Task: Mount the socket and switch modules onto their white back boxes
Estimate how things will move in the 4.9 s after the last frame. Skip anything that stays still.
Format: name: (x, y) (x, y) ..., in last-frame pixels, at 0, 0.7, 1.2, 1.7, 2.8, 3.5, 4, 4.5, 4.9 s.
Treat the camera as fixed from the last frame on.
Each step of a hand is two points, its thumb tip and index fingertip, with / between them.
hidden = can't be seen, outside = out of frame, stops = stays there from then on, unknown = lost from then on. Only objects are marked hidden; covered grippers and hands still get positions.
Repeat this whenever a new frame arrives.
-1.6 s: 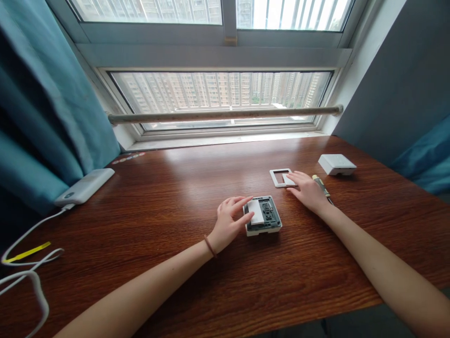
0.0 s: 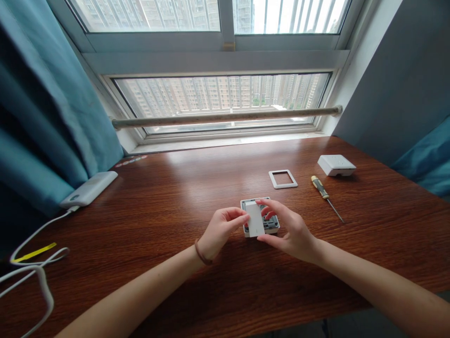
white switch rocker cover: (255, 220) (268, 211) (267, 212) (267, 212) (267, 213) (267, 211) (263, 209) stops
white square faceplate frame: (283, 179) (283, 179) (283, 179) (283, 179) (283, 179) (283, 179) (283, 180) (258, 205) (256, 208)
left hand: (252, 216)/(251, 222) (259, 240)/(259, 207) (261, 241)/(262, 209) (262, 240)/(263, 208) (262, 234)/(265, 211) (262, 236)/(263, 207) (260, 231)/(253, 198) (256, 230)/(239, 189) (255, 231)/(242, 193)
right hand: (262, 237)/(262, 200) (273, 225)/(265, 190) (273, 227)/(262, 204) (273, 227)/(261, 205) (268, 214)/(261, 206) (275, 199)/(268, 190) (284, 186)/(280, 186) (266, 223)/(255, 219) (267, 224)/(258, 217)

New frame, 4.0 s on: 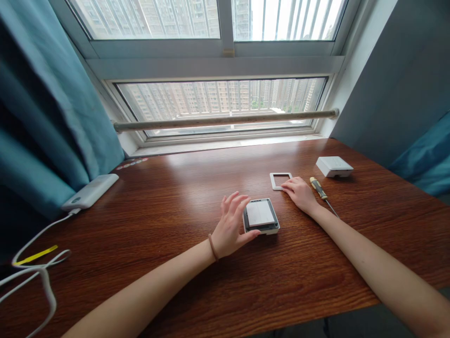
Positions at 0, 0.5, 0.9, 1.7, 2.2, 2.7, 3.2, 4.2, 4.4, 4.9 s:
white square faceplate frame: (282, 181) (257, 206) (255, 209) (259, 213) stops
left hand: (259, 232)/(253, 199) (255, 230)/(239, 190) (255, 231)/(242, 194) (256, 234)/(246, 200) stops
right hand: (283, 187)/(279, 188) (266, 224)/(255, 219) (266, 224)/(258, 217) (270, 203)/(267, 195) stops

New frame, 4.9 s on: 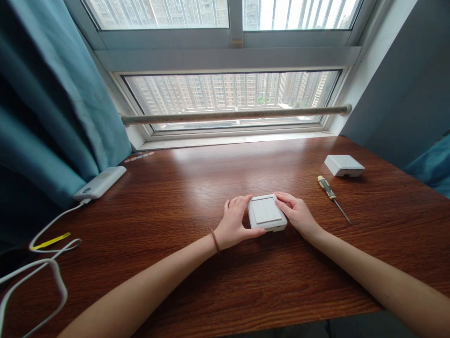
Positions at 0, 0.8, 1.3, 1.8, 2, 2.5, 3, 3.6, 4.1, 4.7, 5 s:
switch module on white back box: (267, 213) (267, 213) (267, 213) (266, 214) (267, 214) (266, 214) (266, 214) (265, 210) (341, 194) (377, 191) (374, 190)
white switch rocker cover: (271, 209) (271, 209) (271, 209) (271, 209) (271, 209) (271, 210) (271, 209) (270, 205) (349, 190) (385, 188) (380, 186)
white square faceplate frame: (267, 210) (267, 210) (267, 210) (266, 211) (267, 211) (266, 211) (266, 211) (265, 207) (342, 191) (379, 188) (376, 187)
left hand: (265, 233)/(255, 198) (265, 234)/(253, 199) (265, 235)/(255, 199) (265, 235)/(255, 198) (266, 235)/(254, 195) (264, 236)/(252, 194) (261, 238)/(250, 191) (261, 231)/(245, 189) (288, 231)/(283, 197) (427, 225)/(385, 196) (416, 217)/(381, 195)
right hand: (275, 200)/(270, 195) (275, 200)/(270, 193) (275, 201)/(270, 192) (275, 201)/(267, 194) (276, 201)/(267, 194) (281, 194)/(275, 185) (287, 231)/(274, 184) (282, 231)/(273, 181) (359, 216)/(355, 172) (392, 209)/(384, 177) (388, 206)/(379, 175)

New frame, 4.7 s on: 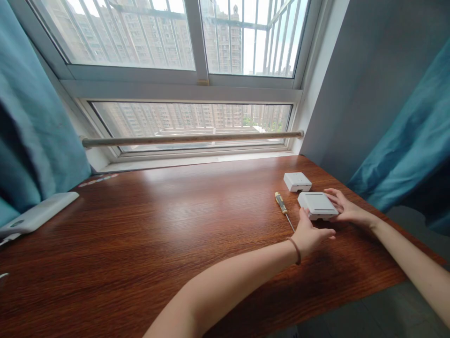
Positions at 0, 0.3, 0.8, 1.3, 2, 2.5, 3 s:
yellow and black screwdriver: (284, 209) (284, 209) (284, 209) (284, 209) (284, 209) (281, 206) (283, 190)
left hand: (341, 233)/(318, 210) (335, 227)/(316, 209) (305, 201)/(293, 192) (308, 193)/(299, 187) (295, 221)/(295, 192) (210, 245)/(230, 233) (196, 258)/(213, 244)
right hand: (331, 220)/(326, 192) (330, 218)/(323, 191) (328, 215)/(318, 188) (327, 215)/(317, 188) (333, 211)/(328, 188) (280, 212)/(284, 213) (285, 196)/(288, 193)

